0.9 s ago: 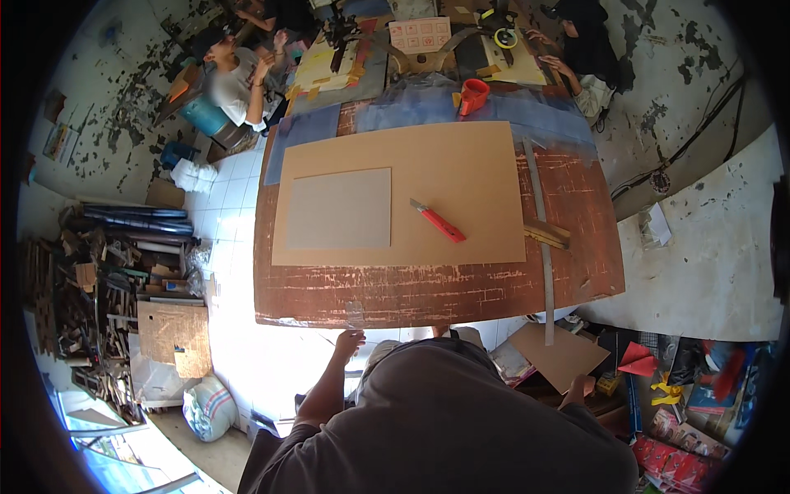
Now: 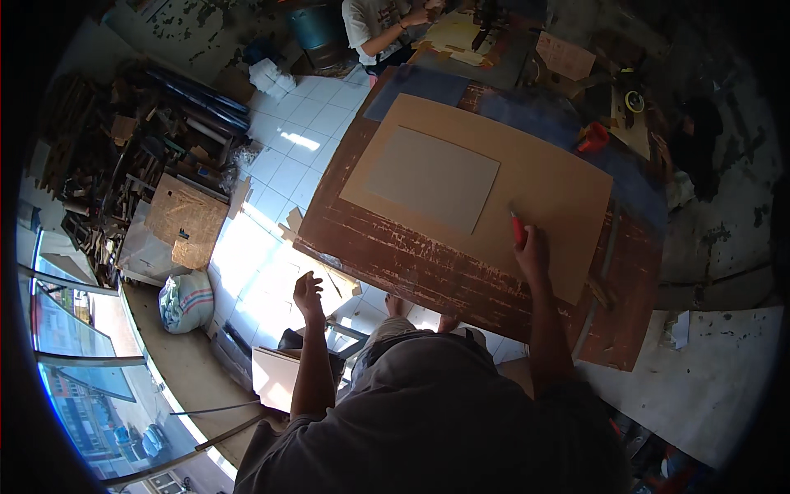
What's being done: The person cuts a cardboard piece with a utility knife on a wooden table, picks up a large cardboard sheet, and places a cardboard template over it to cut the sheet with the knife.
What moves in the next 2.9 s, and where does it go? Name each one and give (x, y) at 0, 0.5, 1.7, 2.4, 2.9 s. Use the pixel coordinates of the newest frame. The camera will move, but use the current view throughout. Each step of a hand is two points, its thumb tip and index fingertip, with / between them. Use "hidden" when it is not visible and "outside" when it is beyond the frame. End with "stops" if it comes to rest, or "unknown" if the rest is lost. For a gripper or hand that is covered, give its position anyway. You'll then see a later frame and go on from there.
red utility knife: (517, 227) (518, 215) (555, 272) (550, 284) (550, 283)
large brown cardboard sheet: (481, 191) (481, 191) (487, 196) (445, 208) (426, 214)
grey cardboard template: (432, 178) (432, 178) (432, 178) (370, 213) (349, 216)
left hand: (309, 275)/(313, 273) (353, 217)/(353, 211) (358, 194)/(353, 185) (309, 210)/(312, 210) (296, 213)/(296, 210)
right hand: (515, 242)/(528, 229) (491, 222)/(500, 225) (541, 263)/(553, 258) (539, 273)/(542, 280) (539, 274)/(544, 278)

